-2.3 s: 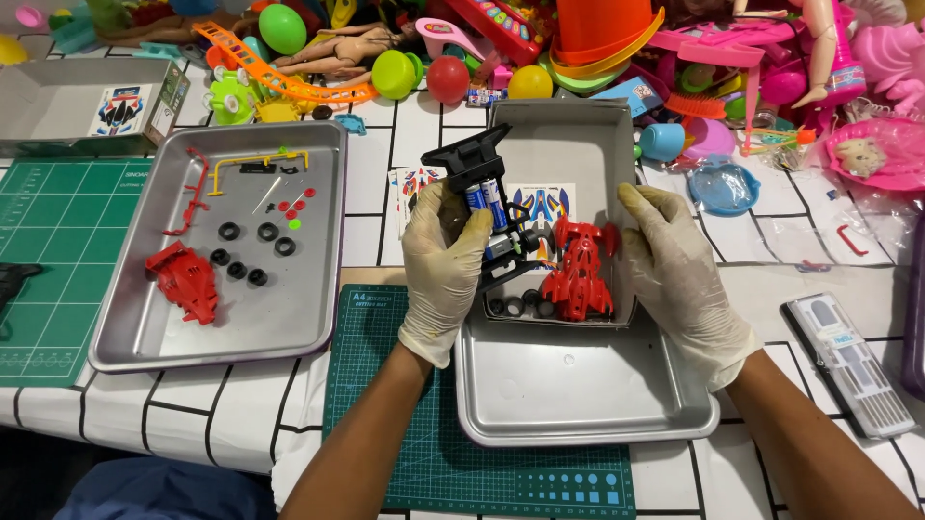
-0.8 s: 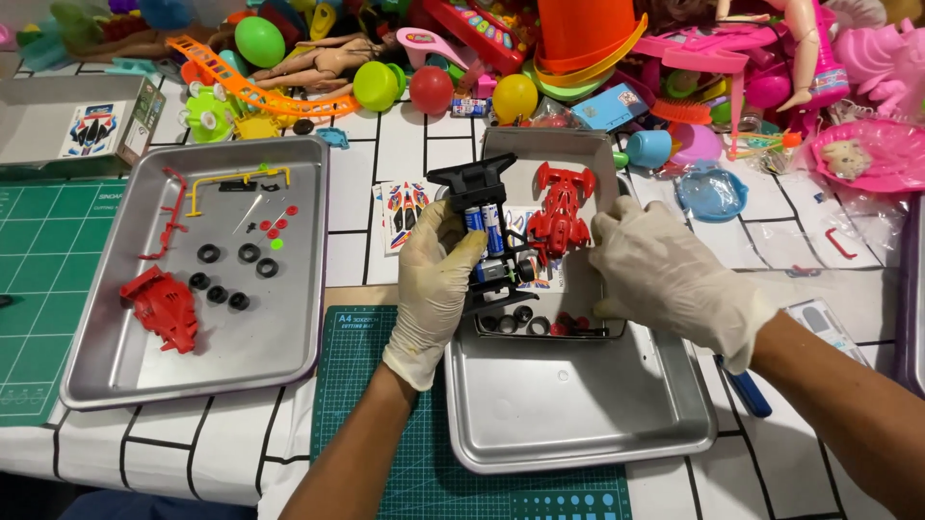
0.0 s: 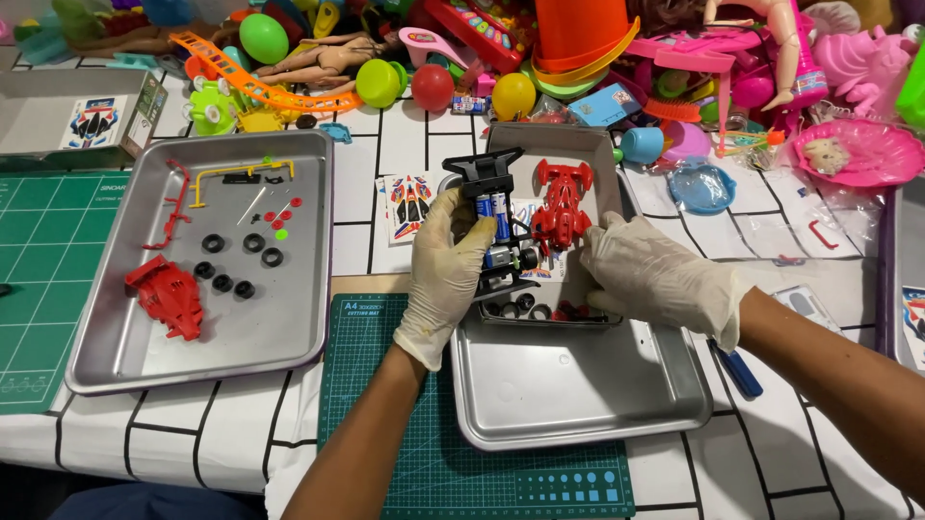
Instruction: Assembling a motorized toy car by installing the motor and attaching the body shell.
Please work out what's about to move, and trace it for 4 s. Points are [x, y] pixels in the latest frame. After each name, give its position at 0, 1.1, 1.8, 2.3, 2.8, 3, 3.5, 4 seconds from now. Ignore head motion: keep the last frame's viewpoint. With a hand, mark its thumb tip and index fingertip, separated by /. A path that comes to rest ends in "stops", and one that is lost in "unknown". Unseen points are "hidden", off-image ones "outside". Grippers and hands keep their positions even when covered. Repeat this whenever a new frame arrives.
black toy car chassis with batteries: [493, 224] [502, 230] [511, 232] [527, 238] [510, 231] [511, 231] [511, 229] [519, 228]
left hand: [496, 215]/[486, 186] [501, 222]/[496, 193] [506, 233]/[504, 191] [521, 236]/[509, 190] [503, 229]/[472, 184] [507, 230]/[473, 184] [510, 233]/[480, 182] [515, 236]/[486, 183]
right hand: [588, 300]/[596, 249] [616, 277]/[581, 254] [576, 165]/[581, 143] [578, 157]/[593, 140] [548, 195]/[553, 147] [551, 183]/[555, 152] [556, 200]/[576, 168] [556, 205]/[582, 168]

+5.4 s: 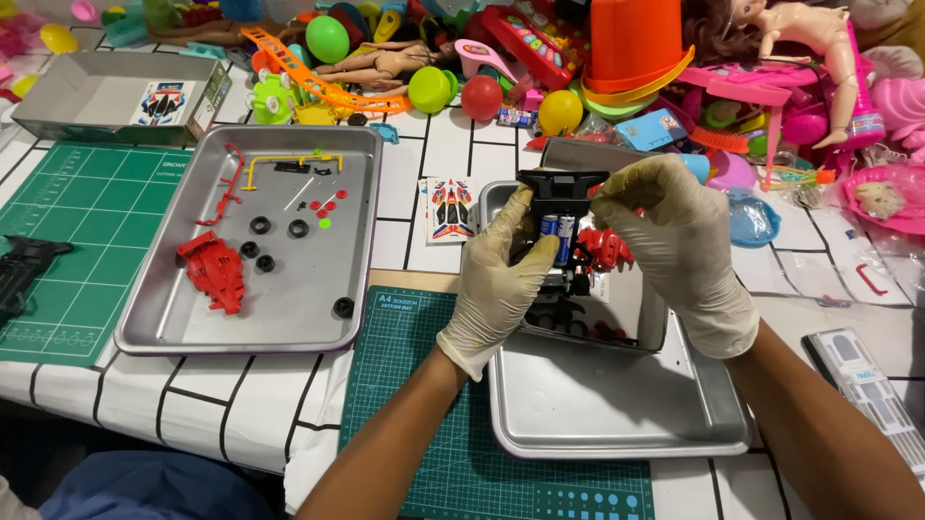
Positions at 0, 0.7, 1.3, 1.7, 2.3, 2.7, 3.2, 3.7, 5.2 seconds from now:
black toy car chassis with batteries: [556, 238] [556, 240] [556, 239] [554, 238] [555, 239] [555, 239] [557, 239] [557, 240] [568, 220]

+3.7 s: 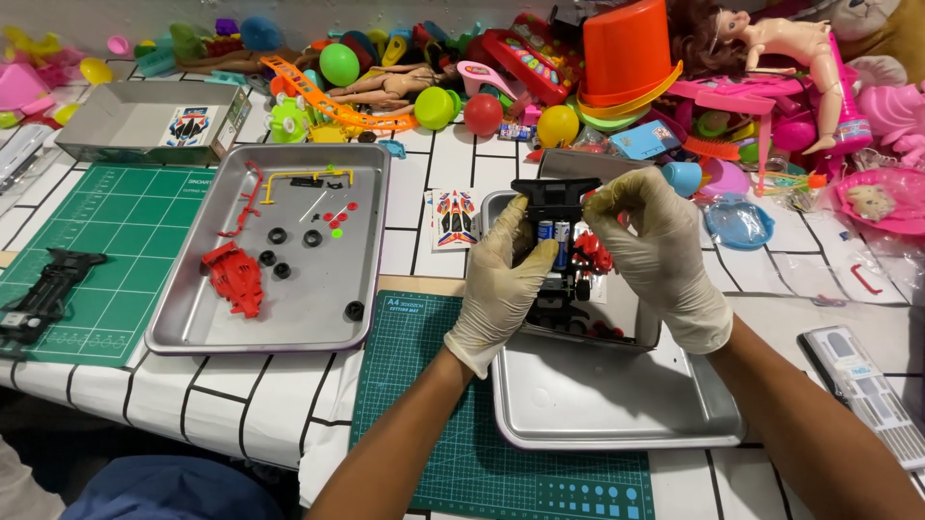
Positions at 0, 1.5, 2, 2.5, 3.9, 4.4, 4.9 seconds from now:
black toy car chassis with batteries: [554, 244] [566, 227] [558, 237] [557, 233] [547, 251] [547, 255] [538, 254]
left hand: [553, 242]/[525, 195] [550, 241]/[529, 196] [554, 248]/[534, 194] [548, 240]/[527, 196] [553, 241]/[525, 197] [548, 250]/[523, 206] [517, 245]/[488, 209]

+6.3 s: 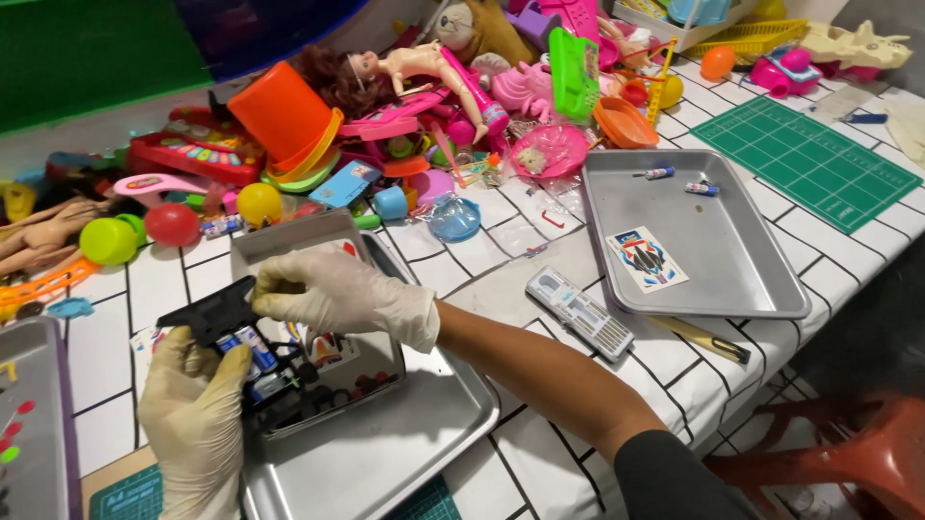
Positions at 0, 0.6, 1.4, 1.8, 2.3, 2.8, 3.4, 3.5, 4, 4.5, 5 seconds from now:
black toy car chassis with batteries: [249, 355] [252, 348] [267, 338] [255, 345] [260, 329] [240, 341] [248, 340] [233, 343] stops
red toy car body shell: [309, 325] [309, 325] [309, 325] [309, 325] [309, 325] [309, 325] [309, 325] [309, 325] [314, 298] [293, 283] [278, 272]
left hand: [242, 350]/[196, 324] [243, 340]/[197, 309] [253, 336]/[214, 306] [243, 339]/[209, 310] [271, 336]/[255, 319] [264, 334]/[250, 308] [267, 339]/[247, 315] [261, 338]/[234, 314] [246, 336]/[220, 314] [247, 335]/[228, 314] [249, 334]/[227, 317]
right hand: [260, 307]/[265, 310] [268, 305]/[270, 303] [277, 293]/[288, 297] [254, 320]/[259, 302] [277, 297]/[283, 281] [262, 284]/[255, 291] [267, 293]/[260, 288] [248, 297]/[240, 283] [340, 335]/[308, 303] [335, 310]/[302, 293] [326, 289]/[278, 279]

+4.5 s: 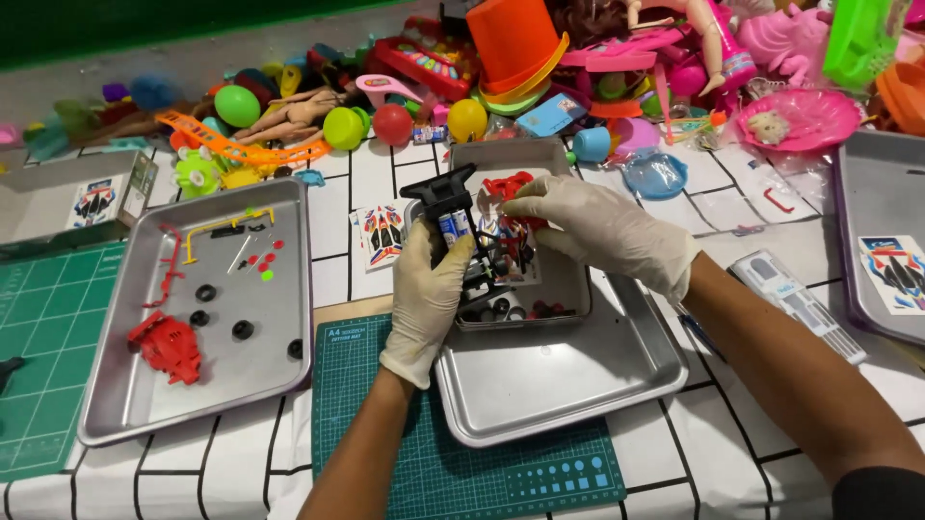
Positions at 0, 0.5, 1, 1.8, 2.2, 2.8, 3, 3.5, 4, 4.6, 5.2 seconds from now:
black toy car chassis with batteries: [457, 234] [458, 235] [470, 235] [472, 239] [475, 238] [474, 239] [469, 229] [474, 215] [479, 217] [476, 220] [476, 225]
red toy car body shell: [516, 199] [520, 184] [526, 156] [467, 204] [462, 200] [447, 216] [449, 208] [461, 193] [459, 198] [455, 207] [464, 219]
left hand: [479, 233]/[460, 212] [481, 233]/[461, 214] [477, 237]/[463, 222] [486, 236]/[478, 209] [490, 242]/[472, 215] [472, 227]/[469, 203] [469, 234]/[469, 203] [477, 239]/[465, 182] [477, 241]/[463, 191] [471, 245]/[463, 192] [454, 251]/[460, 196]
right hand: [540, 236]/[514, 212] [550, 212]/[510, 191] [597, 160]/[561, 104] [525, 215]/[488, 186] [513, 210]/[492, 190] [508, 240]/[473, 211] [514, 233]/[481, 201] [522, 209]/[497, 174] [526, 227]/[493, 191] [513, 234]/[486, 197] [501, 270]/[483, 202]

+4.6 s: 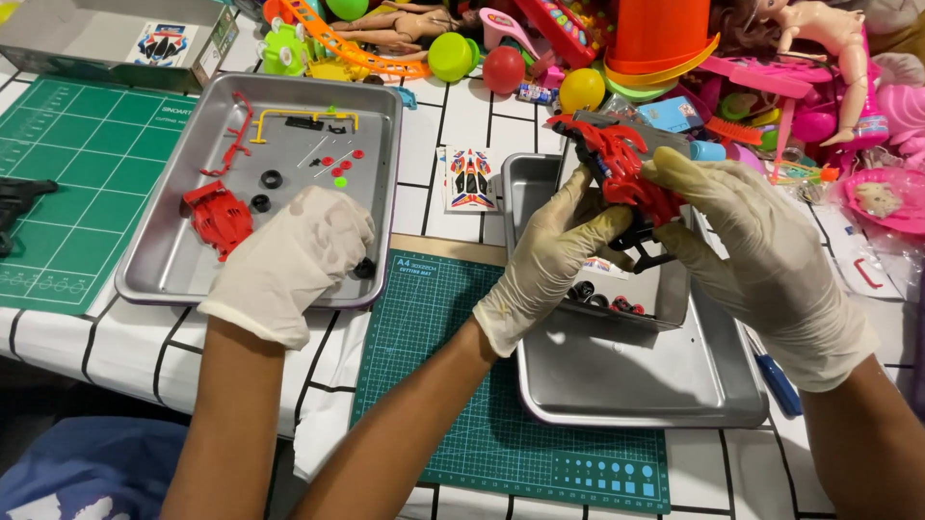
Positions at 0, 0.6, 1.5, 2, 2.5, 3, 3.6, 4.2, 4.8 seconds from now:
black toy car chassis with batteries: [619, 191] [612, 196] [609, 202] [619, 215] stops
red toy car body shell: [624, 168] [617, 185] [610, 198] [621, 208] [625, 211] stops
left hand: [625, 214]/[598, 159] [592, 216]/[592, 162] [648, 224]/[601, 172] [647, 236]/[609, 180] [635, 233]/[635, 196] [636, 235]/[638, 197] [648, 251]/[627, 191] [630, 236]/[603, 152] [621, 233]/[594, 153]
right hand: [661, 217]/[666, 167] [628, 252]/[652, 172] [654, 184]/[658, 152] [659, 175]/[656, 160] [672, 177]/[666, 171] [668, 180]/[661, 178] [668, 176]/[659, 177] [659, 178]/[663, 183] [672, 183]/[658, 183]

